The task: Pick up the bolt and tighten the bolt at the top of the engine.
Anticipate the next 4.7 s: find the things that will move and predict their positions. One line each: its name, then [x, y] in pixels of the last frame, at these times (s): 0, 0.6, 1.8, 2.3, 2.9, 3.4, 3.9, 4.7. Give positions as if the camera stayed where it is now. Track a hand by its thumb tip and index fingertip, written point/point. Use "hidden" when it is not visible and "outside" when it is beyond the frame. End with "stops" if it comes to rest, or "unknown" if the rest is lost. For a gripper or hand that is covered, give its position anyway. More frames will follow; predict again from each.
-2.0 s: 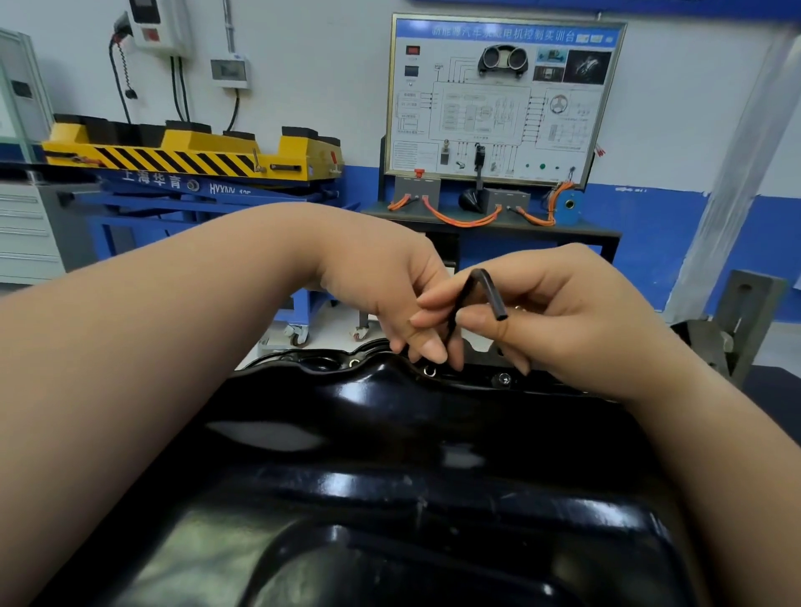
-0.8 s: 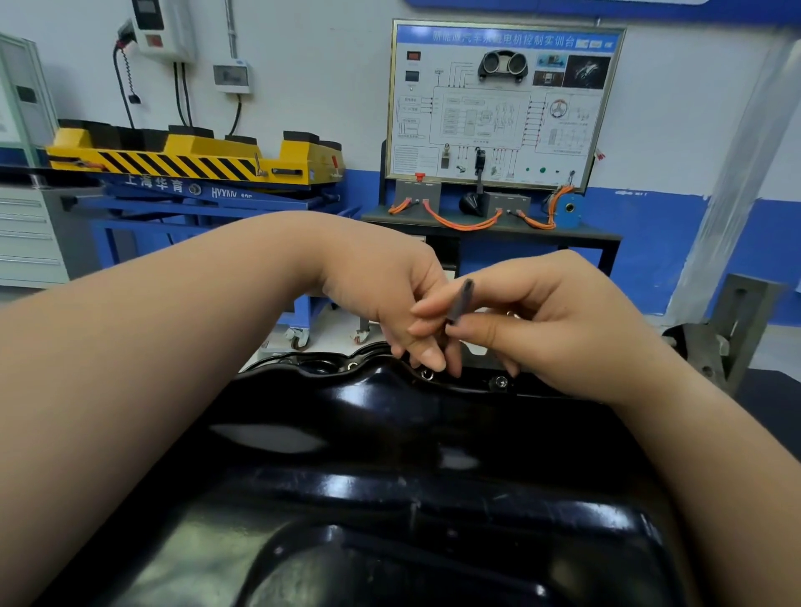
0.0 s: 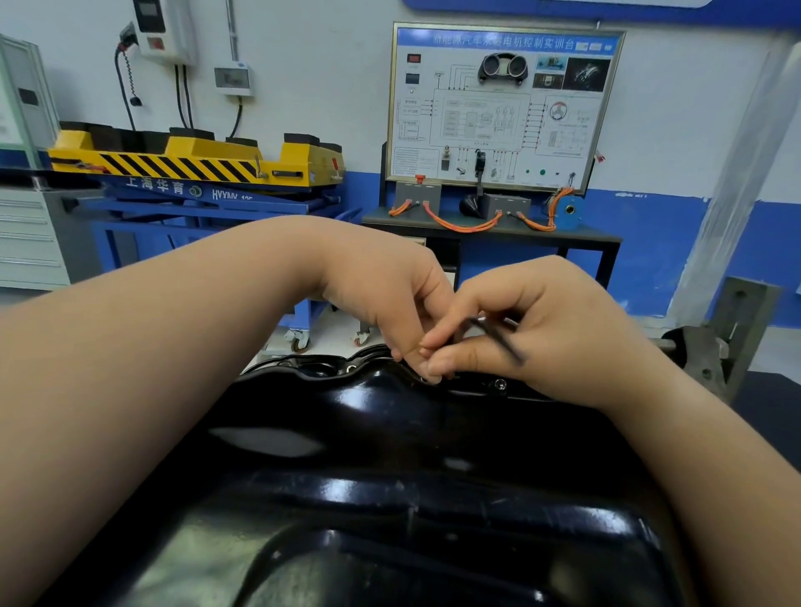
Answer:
black L-shaped hex key: [466, 325] [456, 317] [452, 318] [466, 310] [488, 298] [464, 336] [447, 363] [439, 271]
silver socket-head bolt: [424, 379] hidden hidden [352, 369] stops
silver socket-head bolt: [509, 323] [511, 318] [512, 316] [520, 316] hidden hidden [458, 301] [324, 179]
left hand: [433, 378]/[442, 375] [433, 379]/[446, 381] [519, 413]/[436, 324] unknown
right hand: [425, 370]/[433, 352] [429, 360]/[434, 346] [426, 342]/[430, 333] [443, 328]/[442, 332] [458, 243]/[486, 291] [485, 220]/[453, 208] [434, 222]/[416, 243] [424, 188]/[414, 230]

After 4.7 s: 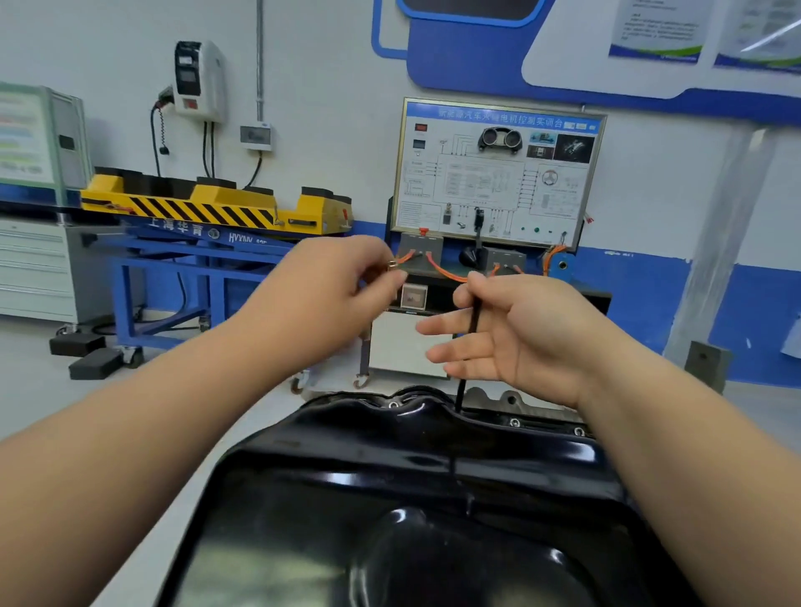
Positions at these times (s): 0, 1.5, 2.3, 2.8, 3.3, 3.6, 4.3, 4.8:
black L-shaped hex key: [472, 332] [341, 342] [306, 333] [310, 337] [302, 333] [304, 335] [306, 338] [314, 341]
silver socket-head bolt: [393, 264] [337, 398] [323, 393] [319, 396] [319, 399] stops
left hand: [409, 268]/[396, 292] [340, 398]/[327, 403] [330, 402]/[308, 408] [332, 401]/[325, 410] [340, 399]/[321, 402] [337, 396]/[324, 387] [335, 393]/[338, 378] [334, 390]/[332, 383]
right hand: [460, 270]/[456, 303] [351, 308]/[339, 326] [300, 344]/[290, 363] [304, 344]/[294, 362] [286, 365]/[296, 366] [303, 362]/[288, 372] [309, 351]/[279, 356] [290, 368]/[309, 357]

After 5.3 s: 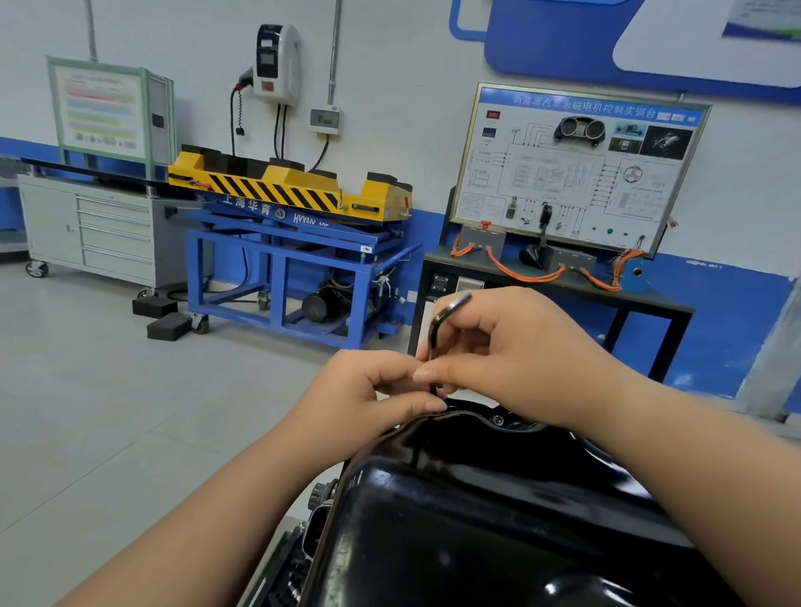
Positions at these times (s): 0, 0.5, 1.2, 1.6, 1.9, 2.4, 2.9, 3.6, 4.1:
right hand: [413, 373]/[421, 368] [420, 367]/[409, 369] [413, 369]/[421, 366] [420, 365]/[389, 366] [403, 379]/[432, 367] [404, 371]/[430, 364] [414, 367]/[415, 362] [406, 378]/[440, 365] [404, 381]/[429, 374]

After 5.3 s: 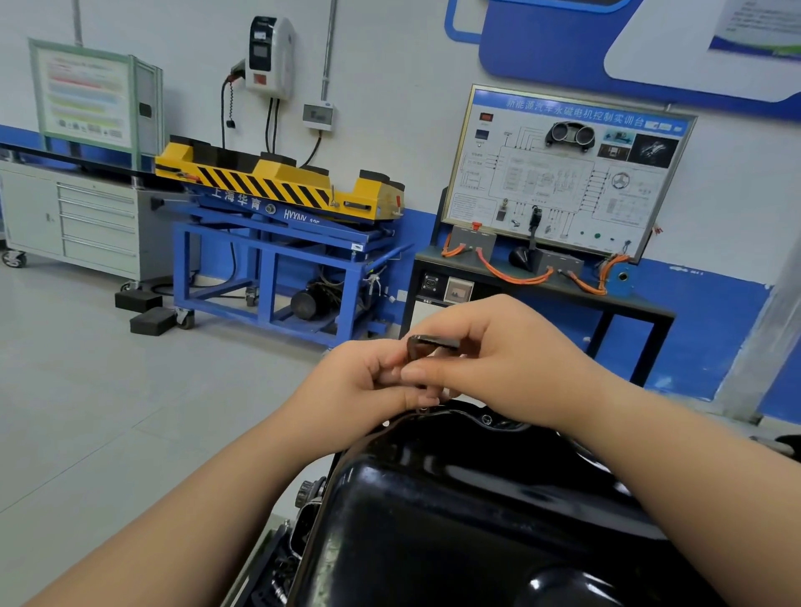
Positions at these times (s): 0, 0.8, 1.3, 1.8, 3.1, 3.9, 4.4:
left hand: [444, 396]/[454, 381] [443, 397]/[442, 403] [430, 392]/[443, 391] [431, 389]/[451, 382] [435, 385]/[456, 371] [438, 406]/[431, 400] [444, 395]/[454, 381]
right hand: [401, 370]/[389, 365] [403, 383]/[389, 374] [411, 368]/[388, 365] [414, 367]/[383, 355] [413, 366]/[397, 364] [395, 390]/[420, 376] [409, 377]/[399, 368]

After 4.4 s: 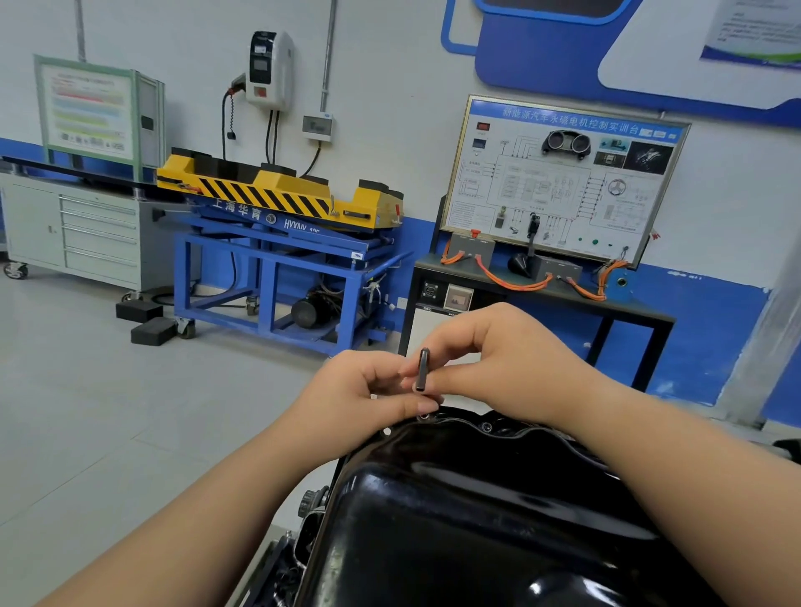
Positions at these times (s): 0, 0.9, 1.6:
left hand: [444, 403]/[454, 390] [420, 388]/[425, 418] [419, 385]/[415, 403]
right hand: [409, 386]/[399, 377] [375, 383]/[443, 382] [387, 339]/[446, 373]

